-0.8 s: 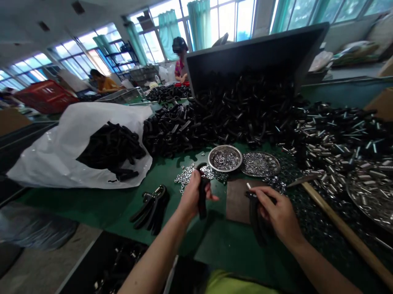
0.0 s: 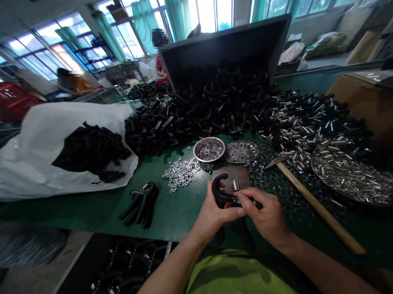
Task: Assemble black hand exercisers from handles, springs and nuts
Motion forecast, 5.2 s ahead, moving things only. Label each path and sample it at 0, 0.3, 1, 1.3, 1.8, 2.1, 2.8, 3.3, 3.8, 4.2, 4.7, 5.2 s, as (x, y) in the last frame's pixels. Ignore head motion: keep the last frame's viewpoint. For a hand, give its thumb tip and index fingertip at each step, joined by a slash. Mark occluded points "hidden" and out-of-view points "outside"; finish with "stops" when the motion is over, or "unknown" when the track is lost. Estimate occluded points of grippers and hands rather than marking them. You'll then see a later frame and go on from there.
black handle with spring: (243, 219) (242, 220) (240, 221) (240, 220) (235, 203) stops
black hooked handle: (218, 200) (220, 202) (223, 206) (222, 204) (218, 185) (216, 189) (216, 189) (216, 189) (216, 189) (216, 189) (220, 187) (221, 188)
left hand: (245, 210)/(226, 187) (243, 205)/(227, 186) (239, 219)/(226, 187) (238, 219)/(225, 190) (228, 184)/(224, 171) (204, 156)/(203, 155) (205, 153)/(205, 153) (203, 152)/(203, 151) (225, 185)/(224, 186) (225, 185)/(224, 188) (226, 192)/(228, 188) (222, 196)/(228, 185)
right hand: (239, 195)/(235, 199) (240, 199)/(235, 198) (228, 202)/(231, 205) (229, 201)/(231, 204) (229, 181)/(235, 182) (213, 153)/(215, 153) (214, 147)/(213, 145) (207, 154)/(209, 150) (228, 167)/(225, 168) (232, 174)/(226, 171) (240, 178)/(238, 173) (239, 195)/(240, 194)

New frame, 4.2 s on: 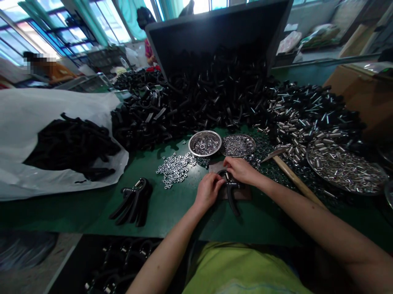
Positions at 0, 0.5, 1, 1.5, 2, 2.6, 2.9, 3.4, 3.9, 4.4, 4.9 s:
wooden-handled hammer: (298, 182) (298, 182) (298, 182) (305, 186) (260, 189) (300, 182) stops
black handle with spring: (232, 197) (232, 197) (231, 199) (232, 197) (231, 197) (218, 186) (217, 189) stops
black hooked handle: (219, 185) (218, 183) (219, 184) (219, 183) (219, 183) (234, 190) stops
left hand: (223, 180)/(222, 183) (223, 187)/(226, 183) (219, 191)/(225, 179) (219, 194)/(227, 181) (218, 194)/(227, 181) (236, 196)/(234, 185) (231, 154)/(232, 155) (232, 145)/(232, 148) (221, 173)/(221, 175) (228, 180)/(227, 179) (232, 180)/(227, 177)
right hand: (229, 169)/(223, 166) (237, 173)/(235, 168) (237, 189)/(237, 188) (293, 177)/(294, 171) (254, 184)/(244, 172) (280, 170)/(275, 162) (237, 151)/(237, 149) (237, 145)/(237, 146) (229, 167)/(228, 168) (228, 168)/(227, 168) (229, 170)/(225, 162)

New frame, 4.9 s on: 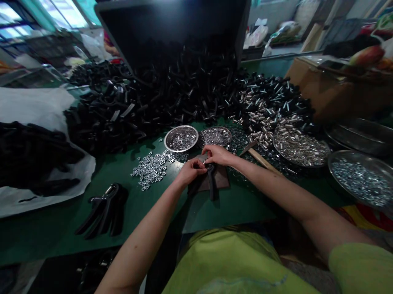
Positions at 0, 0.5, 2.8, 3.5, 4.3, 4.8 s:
wooden-handled hammer: (269, 166) (269, 166) (269, 168) (232, 170) (232, 177) (239, 171)
left hand: (208, 170)/(204, 169) (210, 171)/(204, 170) (217, 181)/(223, 166) (199, 183)/(205, 169) (199, 183)/(199, 181) (196, 181)/(193, 179)
right hand: (206, 161)/(202, 155) (228, 156)/(225, 154) (265, 167)/(267, 166) (236, 169)/(223, 155) (240, 181)/(224, 166) (241, 177)/(231, 164)

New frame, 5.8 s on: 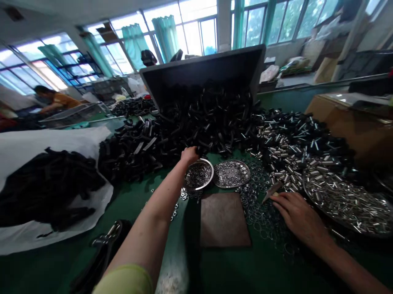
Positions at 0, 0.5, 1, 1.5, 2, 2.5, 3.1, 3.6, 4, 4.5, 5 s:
wooden-handled hammer: (296, 216) (319, 236) stops
black straight handle: hidden hidden (155, 215) (177, 208) (197, 258) (208, 270) (226, 270) (222, 264) (233, 270) (224, 257) (214, 256)
small steel spring: hidden hidden (279, 170) (237, 225) (229, 257) (231, 244) (234, 244) (230, 235) (235, 239) (231, 229) (208, 223)
right hand: (276, 203)/(271, 197) (279, 173)/(275, 173) (277, 169)/(276, 167) (235, 225)/(235, 220) (223, 258)/(224, 253) (225, 248)/(224, 242) (230, 243)/(229, 240) (255, 240)/(255, 243) (237, 242)/(232, 237) (293, 172)/(290, 169) (267, 203)/(260, 195)

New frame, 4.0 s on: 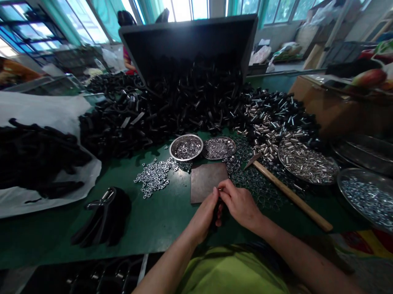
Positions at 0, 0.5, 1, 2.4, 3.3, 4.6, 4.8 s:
black straight handle: (217, 209) (210, 203) (202, 204) (197, 193) (207, 190) stops
small steel spring: (219, 189) (216, 184) (197, 182) (189, 178) (209, 178) (212, 180) (212, 180)
adjusting screw with black knob: hidden hidden (238, 161) (202, 189) hidden hidden hidden
left hand: (216, 189)/(223, 206) (213, 187)/(219, 199) (199, 184)/(202, 191) (196, 186)/(191, 186) (215, 198)/(204, 185) (215, 200)/(206, 185) (215, 200)/(208, 180)
right hand: (221, 191)/(217, 190) (271, 141)/(269, 140) (246, 161)/(241, 156) (200, 187)/(201, 186) (186, 150)/(188, 147) (207, 184)/(206, 185) (220, 175)/(215, 170)

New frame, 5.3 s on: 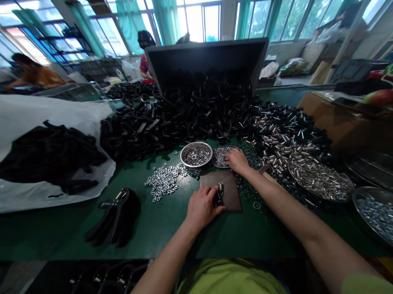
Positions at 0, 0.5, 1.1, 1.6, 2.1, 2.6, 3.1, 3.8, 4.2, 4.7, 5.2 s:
wooden-handled hammer: (275, 183) (275, 183) (275, 183) (275, 183) (282, 192) (256, 188) (296, 196) (277, 194) stops
black straight handle: (218, 198) (205, 197) (210, 201) (218, 198) (218, 197) (217, 196) (215, 193) (233, 208) (233, 208) (229, 214) (240, 221)
black hooked handle: hidden hidden hidden hidden hidden hidden hidden hidden (156, 159) (212, 193) (216, 197)
small steel spring: (221, 187) (217, 181) (215, 181) (224, 187) (224, 187) (224, 185) (217, 182) (227, 183) (228, 183) (225, 186) (237, 185)
left hand: (223, 209)/(218, 189) (206, 180)/(209, 185) (209, 184)/(213, 187) (225, 207)/(217, 190) (225, 206)/(216, 192) (225, 206)/(215, 191) (225, 198)/(211, 188) unknown
right hand: (226, 162)/(225, 161) (222, 165)/(222, 165) (218, 187)/(216, 184) (239, 183)/(234, 178) (271, 183)/(264, 170) (249, 193)/(239, 177) (276, 181)/(273, 170) (230, 188)/(228, 189) (230, 188)/(228, 189) (232, 191)/(226, 190) (246, 196)/(239, 195)

